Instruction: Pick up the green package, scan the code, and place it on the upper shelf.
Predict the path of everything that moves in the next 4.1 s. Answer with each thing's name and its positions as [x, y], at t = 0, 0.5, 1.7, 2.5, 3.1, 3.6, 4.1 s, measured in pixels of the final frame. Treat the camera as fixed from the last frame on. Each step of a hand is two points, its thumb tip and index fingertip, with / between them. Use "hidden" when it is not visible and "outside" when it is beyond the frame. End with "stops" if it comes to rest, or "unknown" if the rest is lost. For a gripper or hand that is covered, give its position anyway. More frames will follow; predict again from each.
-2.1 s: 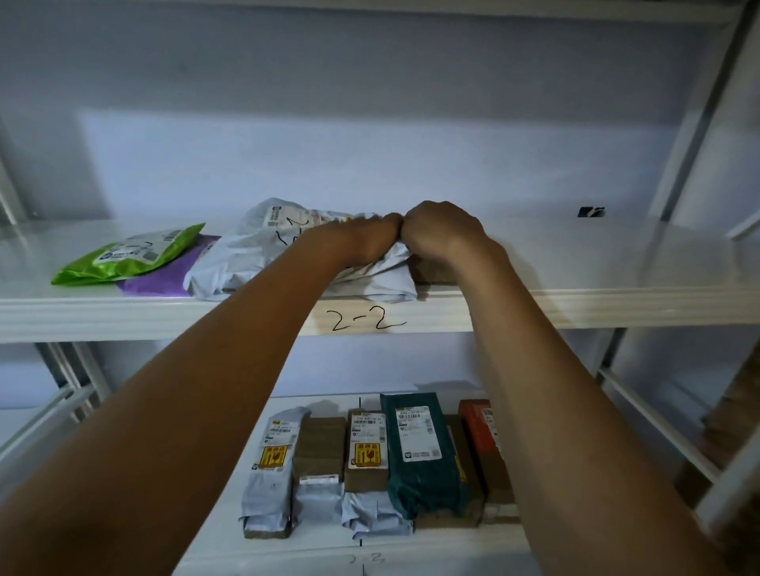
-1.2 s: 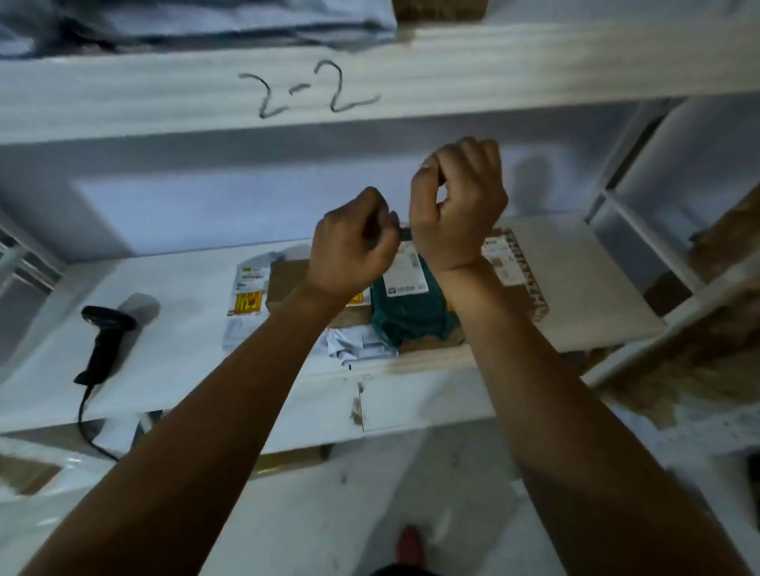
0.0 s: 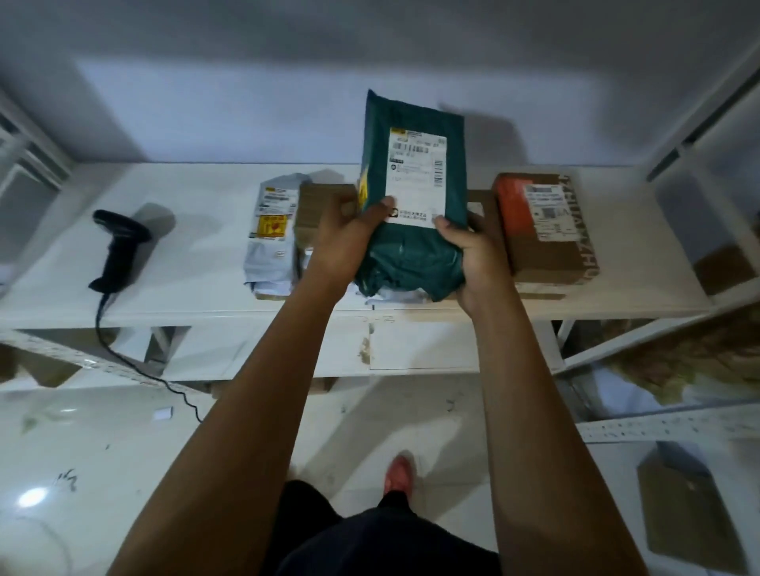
dark green mailer package: [411, 196] [154, 215] [77, 196] [151, 237] [158, 260] [163, 264] [168, 264]
black barcode scanner: [119, 247] [119, 247] [119, 247] [128, 238] [81, 227] [88, 209] [102, 212]
left hand: [391, 197]/[370, 199] [155, 219]/[164, 220] [86, 232]/[106, 241] [128, 271]/[114, 255] [66, 231]/[79, 234] [64, 215]/[81, 222] [80, 218]/[89, 225]
right hand: [428, 224]/[436, 212] [192, 244]/[203, 233] [117, 233]/[142, 235] [171, 260]/[198, 269] [171, 274]/[203, 288] [174, 273]/[206, 287] [181, 274]/[212, 289]

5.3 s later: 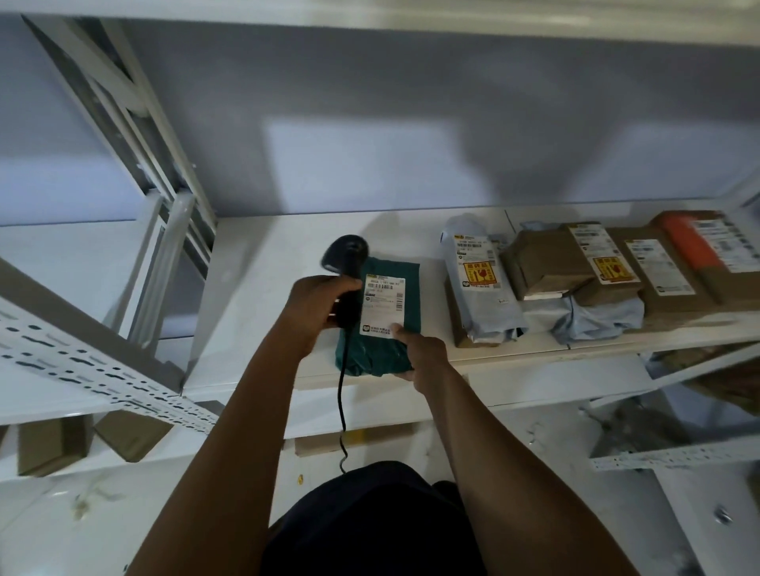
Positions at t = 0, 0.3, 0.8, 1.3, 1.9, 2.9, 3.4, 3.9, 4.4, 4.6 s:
dark green mailer package: [382, 316] [383, 314] [409, 265] [639, 307] outside hidden hidden hidden outside outside
black barcode scanner: [347, 273] [314, 290] [323, 283] [326, 295] stops
left hand: [358, 284]/[357, 288] [341, 315]/[319, 311] [346, 287]/[349, 308] [559, 332]/[512, 328] outside/[718, 374] unknown
right hand: [388, 328]/[404, 339] [389, 332]/[401, 340] [417, 292]/[429, 305] [573, 333]/[577, 327] outside unknown

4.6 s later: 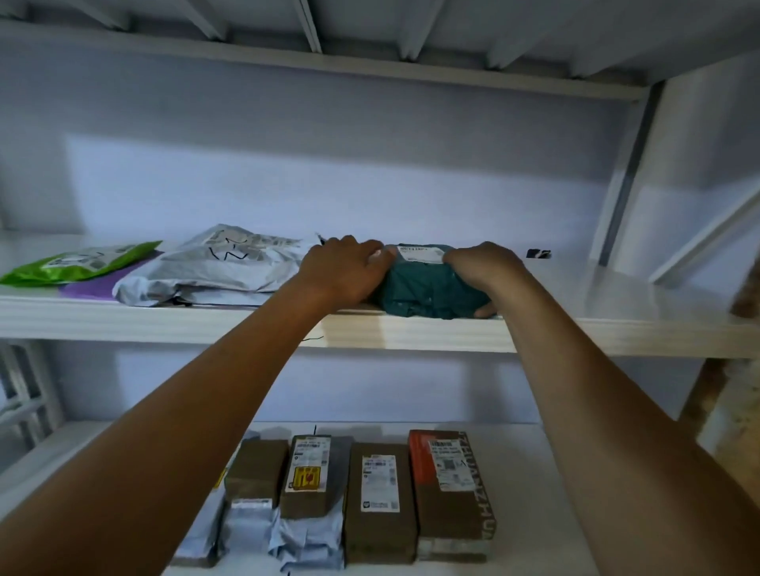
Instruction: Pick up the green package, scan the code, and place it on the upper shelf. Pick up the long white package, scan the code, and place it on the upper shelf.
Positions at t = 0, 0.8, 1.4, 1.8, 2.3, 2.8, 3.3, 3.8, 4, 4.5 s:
black barcode scanner: [69, 493] [69, 493] [69, 493] [69, 493] [69, 493] [69, 493] [69, 493] [69, 493] [73, 496] [89, 487]
long white package with yellow sticker: [208, 517] [208, 517] [208, 517] [208, 517] [208, 517] [205, 484] [175, 454] [123, 472] [133, 488] [131, 492]
left hand: [392, 243]/[381, 256] [402, 257]/[390, 271] [397, 274]/[380, 296] [326, 377]/[307, 405] [205, 460]/[194, 472] [202, 502]/[185, 516] [149, 487]/[154, 478] [91, 501]/[100, 494] [72, 497]/[64, 492] [86, 495]/[83, 496]
right hand: [452, 262]/[458, 276] [430, 262]/[426, 272] [429, 268]/[431, 275] [355, 376]/[362, 384] [222, 495]/[227, 507] [203, 512]/[210, 520] [156, 500]/[176, 497] [90, 519]/[104, 512] [101, 531]/[119, 527] [98, 533]/[117, 530]

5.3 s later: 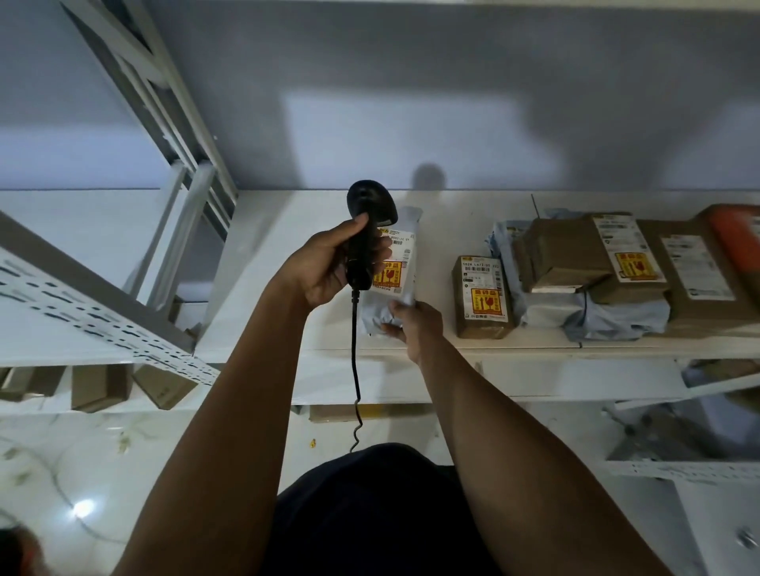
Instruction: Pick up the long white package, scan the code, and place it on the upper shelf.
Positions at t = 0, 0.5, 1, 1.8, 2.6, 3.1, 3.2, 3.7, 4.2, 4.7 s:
black barcode scanner: [365, 232] [359, 237] [333, 289] [352, 284] stops
long white package with yellow sticker: [392, 271] [392, 271] [407, 285] [444, 223] [518, 274] [695, 409] [703, 433] outside hidden hidden
left hand: [365, 221]/[383, 235] [364, 233]/[375, 240] [358, 297]/[343, 301] [418, 267]/[411, 249] [535, 333]/[506, 337] [675, 476]/[628, 455] [705, 511]/[649, 468] outside unknown
right hand: [383, 308]/[392, 307] [385, 311]/[395, 308] [395, 321]/[403, 320] [431, 286]/[439, 268] [530, 370]/[523, 347] outside outside outside unknown

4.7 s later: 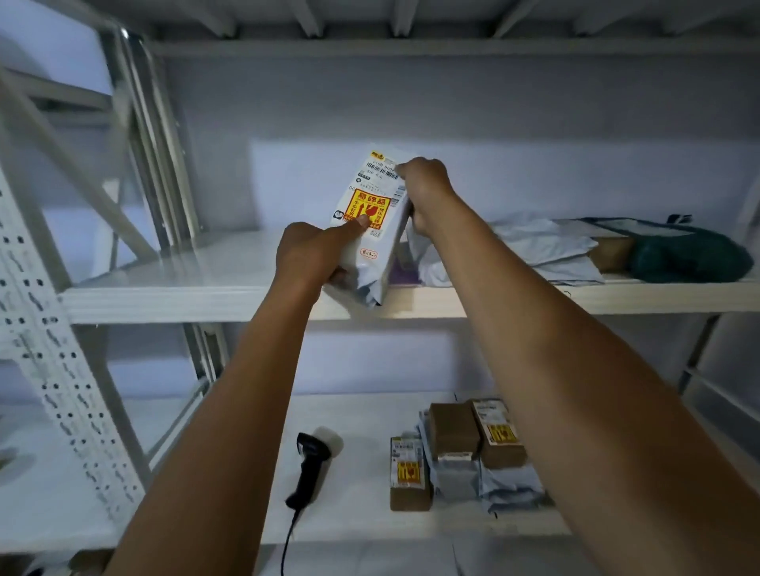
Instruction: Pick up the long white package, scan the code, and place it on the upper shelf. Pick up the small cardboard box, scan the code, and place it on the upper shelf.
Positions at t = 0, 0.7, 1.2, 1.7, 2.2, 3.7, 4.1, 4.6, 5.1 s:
black barcode scanner: [309, 469] [309, 469] [309, 469] [309, 469] [309, 469] [309, 469] [309, 469] [310, 453] [330, 443]
long white package with yellow sticker: [370, 223] [402, 254] [397, 262] [395, 258] [443, 263] hidden hidden hidden hidden
small cardboard box with yellow sticker: [408, 472] [408, 472] [408, 472] [408, 472] [408, 472] [407, 461] [393, 465] [356, 467] [355, 466]
left hand: [370, 212]/[352, 248] [390, 219]/[371, 232] [405, 224]/[398, 234] [396, 213]/[368, 217] [405, 221]/[394, 241] [412, 476]/[395, 478] [379, 468]/[370, 479] [314, 468]/[306, 455] [337, 453]/[333, 449]
right hand: [398, 176]/[397, 175] [396, 208]/[395, 216] [395, 224]/[397, 230] [410, 203]/[409, 212] [449, 217]/[441, 217] [409, 494]/[420, 495] [383, 479]/[396, 488] [350, 483]/[359, 493] [353, 479]/[354, 497]

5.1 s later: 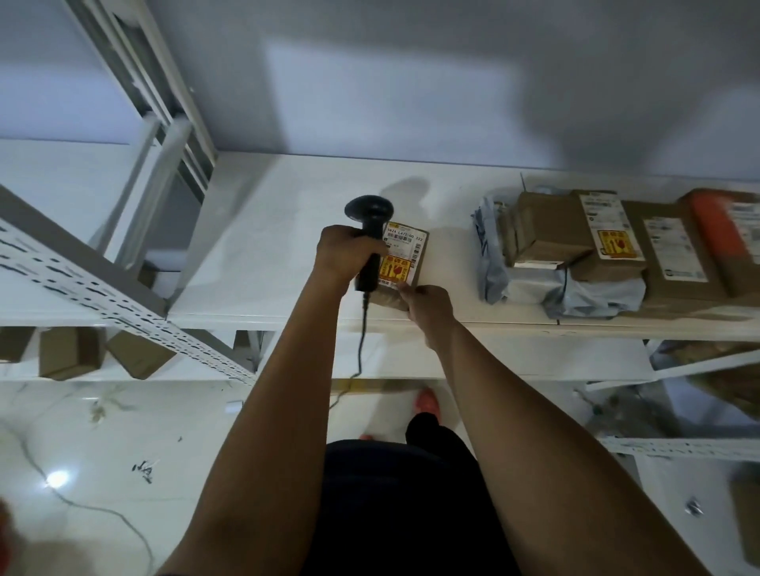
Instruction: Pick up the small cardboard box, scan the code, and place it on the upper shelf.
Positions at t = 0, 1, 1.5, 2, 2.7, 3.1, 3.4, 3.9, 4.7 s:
black barcode scanner: [369, 238] [389, 216] [386, 189] [379, 196] [387, 228] [338, 230] [345, 241] [343, 254] [343, 254]
small cardboard box with yellow sticker: [398, 262] [397, 265] [396, 262] [395, 263] [397, 264] [395, 262] [393, 264] [414, 264] [592, 222]
left hand: [384, 253]/[377, 247] [397, 219]/[401, 220] [396, 181]/[399, 187] [391, 191]/[393, 195] [402, 228]/[401, 235] [361, 254]/[342, 244] [349, 266]/[347, 255] [407, 274]/[405, 283] [597, 288]/[577, 261]
right hand: [397, 280]/[398, 299] [399, 280]/[401, 295] [401, 279]/[403, 290] [399, 278]/[401, 292] [397, 279]/[407, 290] [401, 279]/[402, 293] [401, 278]/[401, 288] [435, 284]/[422, 294] [634, 270]/[635, 264]

